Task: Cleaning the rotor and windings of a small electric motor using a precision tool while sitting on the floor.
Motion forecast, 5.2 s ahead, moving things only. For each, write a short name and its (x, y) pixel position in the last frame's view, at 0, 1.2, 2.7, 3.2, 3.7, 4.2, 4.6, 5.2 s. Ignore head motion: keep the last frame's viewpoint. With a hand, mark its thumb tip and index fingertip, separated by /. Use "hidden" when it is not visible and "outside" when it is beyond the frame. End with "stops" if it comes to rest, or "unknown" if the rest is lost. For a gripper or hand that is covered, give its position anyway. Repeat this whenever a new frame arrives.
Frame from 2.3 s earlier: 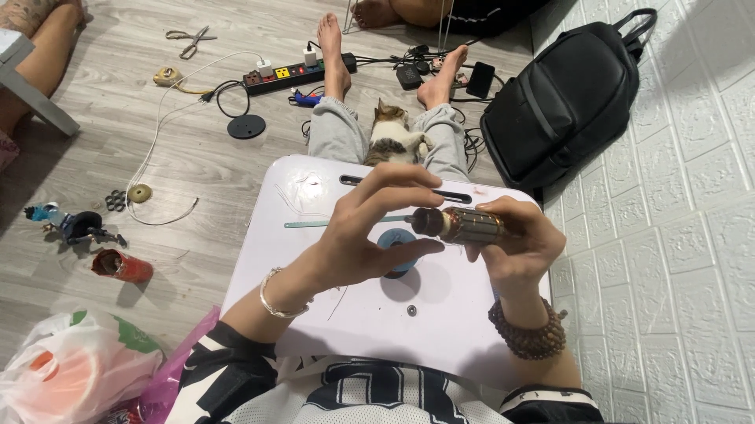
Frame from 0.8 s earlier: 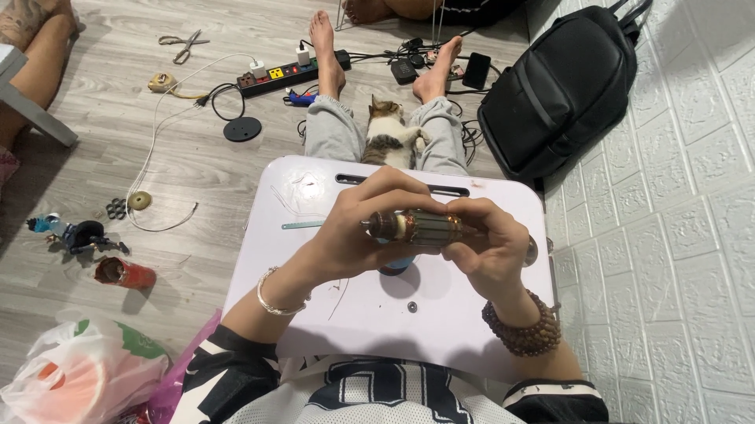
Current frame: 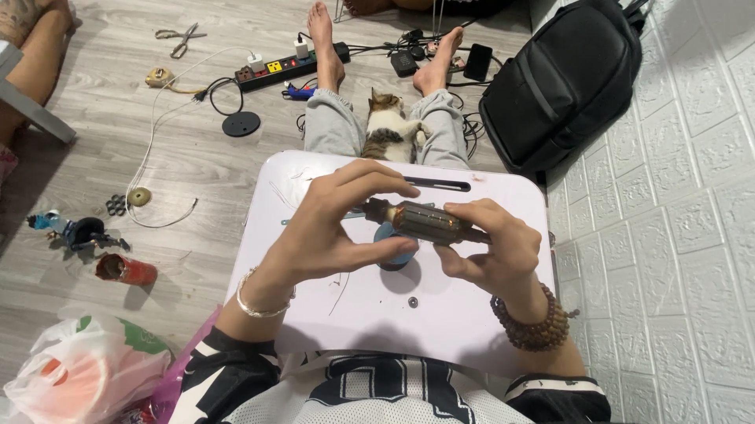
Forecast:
small motor rotor with copper windings: (422, 223) (407, 233) (398, 247) (398, 246) (395, 240) (443, 212) (460, 193) (473, 184)
left hand: (418, 248)/(418, 192) (420, 258)/(426, 217) (408, 272)/(415, 241) (415, 271)/(412, 247) (416, 266)/(420, 242) (394, 223)/(413, 148) (458, 255)/(459, 230) (424, 210)/(425, 189)
right hand: (430, 239)/(450, 201) (419, 246)/(433, 218) (416, 262)/(430, 240) (415, 264)/(430, 242) (415, 255)/(427, 235) (451, 228)/(471, 196) (457, 216)/(491, 178) (475, 208)/(499, 176)

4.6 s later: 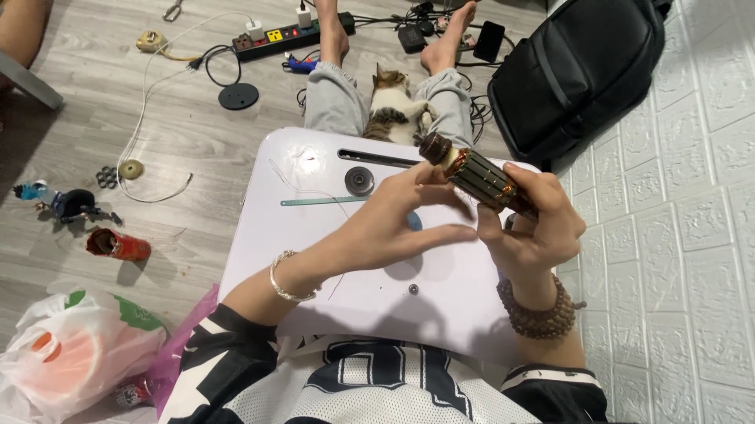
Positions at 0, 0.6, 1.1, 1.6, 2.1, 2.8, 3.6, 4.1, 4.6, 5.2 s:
small motor rotor with copper windings: (478, 178) (491, 169) (469, 182) (473, 181) (481, 176) (470, 194) (453, 212) stops
left hand: (474, 244)/(473, 217) (441, 195)/(442, 172) (422, 168)/(420, 116) (418, 182)/(423, 124) (412, 176)/(430, 138) (432, 202)/(426, 146) (441, 228)/(459, 183) (450, 253)/(464, 212) (449, 233)/(461, 199) (447, 229)/(462, 204)
right hand: (474, 202)/(511, 164) (492, 194)/(520, 162) (471, 203)/(496, 169) (472, 201)/(499, 167) (479, 197)/(510, 164) (475, 217)/(495, 179) (463, 227)/(478, 192) (455, 230)/(474, 194) stops

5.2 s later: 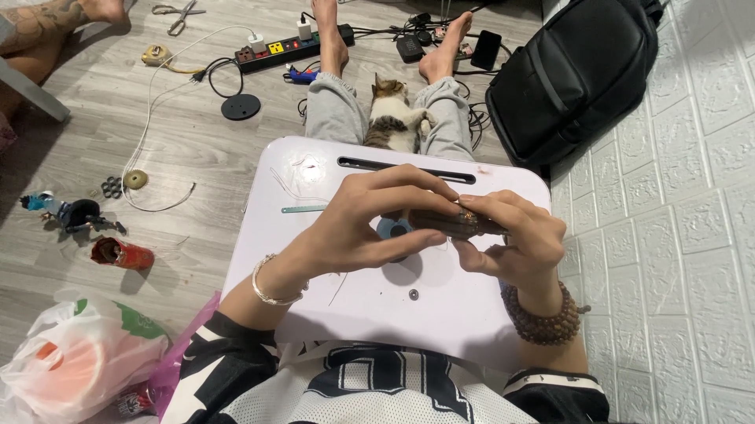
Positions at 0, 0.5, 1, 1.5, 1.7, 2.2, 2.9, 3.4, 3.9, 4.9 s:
small motor rotor with copper windings: (442, 220) (443, 219) (438, 225) (439, 228) (440, 228) (453, 199) (483, 182) (487, 188) (478, 204) (450, 186)
thin wire strand: hidden hidden hidden hidden hidden hidden (465, 217) (469, 231) (464, 250) (442, 232)
left hand: (441, 235)/(455, 211) (442, 238)/(454, 202) (445, 240)/(456, 214) (443, 244)/(455, 225) (443, 247)/(457, 228) (450, 241)/(429, 227) (439, 225)/(457, 218) (443, 252)/(451, 257) (432, 281)/(429, 295) (417, 272)/(414, 286)
right hand: (449, 236)/(465, 200) (448, 238)/(465, 200) (447, 239)/(461, 203) (447, 242)/(460, 204) (446, 246)/(458, 209) (456, 222)/(484, 190) (479, 209)/(511, 173) (490, 213)/(518, 178) (484, 227)/(508, 187) (449, 198)/(471, 170)

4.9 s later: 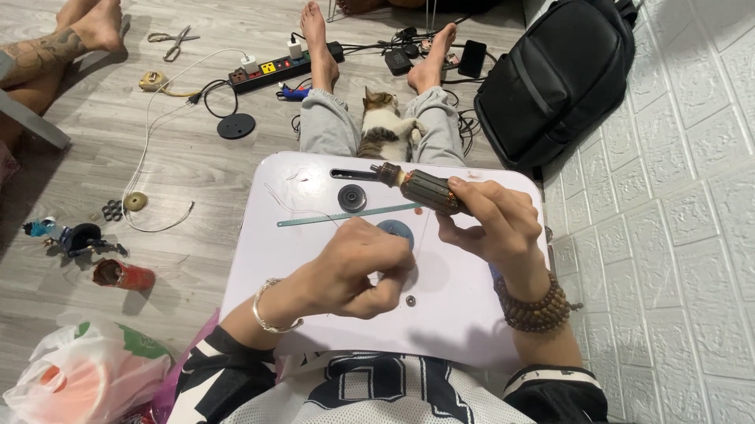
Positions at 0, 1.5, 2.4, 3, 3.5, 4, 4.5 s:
small motor rotor with copper windings: (431, 192) (434, 195) (419, 218) (418, 220) (418, 224) (418, 227) (421, 230)
left hand: (400, 275)/(398, 288) (423, 206)/(430, 195) (426, 232)/(434, 201) (429, 240)/(435, 200) (430, 244)/(435, 205) (429, 241)/(431, 211) (428, 245)/(432, 214)
right hand: (432, 203)/(449, 175) (442, 206)/(447, 178) (430, 230)/(436, 202) (430, 232)/(436, 200) (432, 234)/(444, 197) (431, 238)/(440, 209) (441, 238)/(445, 207)

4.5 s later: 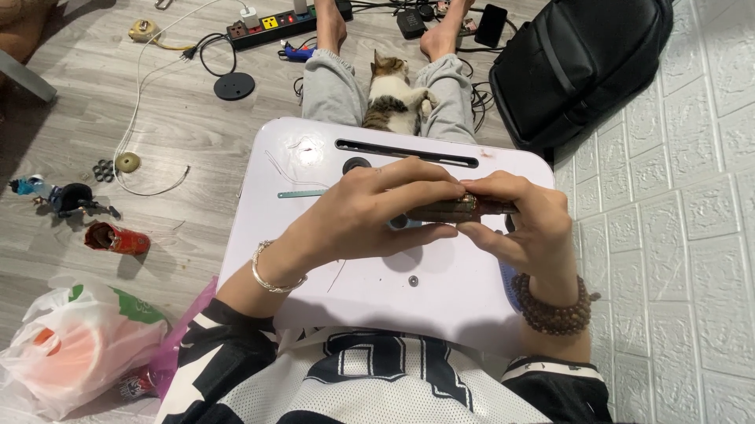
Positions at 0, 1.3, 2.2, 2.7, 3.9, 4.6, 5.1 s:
small motor rotor with copper windings: (441, 208) (440, 209) (444, 213) (438, 206) (447, 196) stops
left hand: (449, 225)/(458, 192) (445, 232)/(453, 191) (455, 222)/(466, 199) (453, 221)/(475, 200) (455, 214)/(469, 187) stops
right hand: (461, 219)/(468, 186) (455, 225)/(466, 192) (458, 223)/(465, 190) (450, 231)/(459, 188) (458, 217)/(470, 175) stops

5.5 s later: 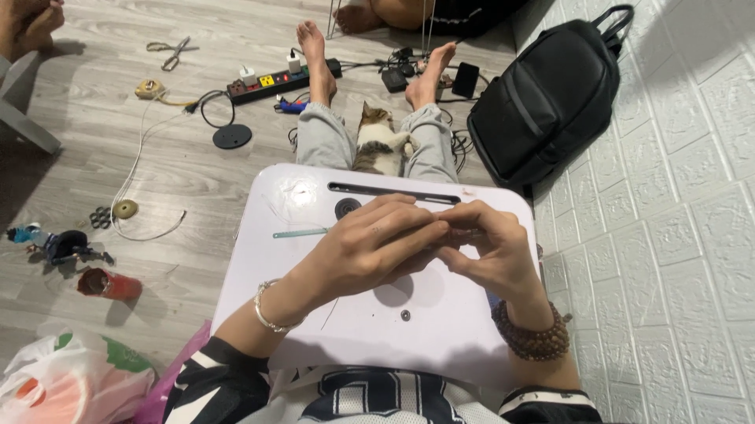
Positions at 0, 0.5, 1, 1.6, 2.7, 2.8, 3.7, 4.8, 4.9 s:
small motor rotor with copper windings: (426, 234) (430, 233) (437, 228) (429, 221) (426, 247) (420, 253) (447, 180) (450, 179) (457, 185)
left hand: (442, 242)/(451, 224) (445, 241)/(453, 223) (441, 260)/(444, 205) (423, 218)/(430, 209) (424, 221)/(427, 225) (411, 211)/(414, 215) (434, 212)/(435, 215) (434, 217)/(436, 223) (429, 214)/(436, 223)
right hand: (434, 247)/(435, 215) (438, 244)/(439, 215) (446, 243)/(454, 210) (434, 234)/(451, 206) (446, 259)/(443, 227) (436, 264)/(430, 232) (457, 196)/(463, 172) (462, 198)/(473, 172) (472, 201)/(476, 176)

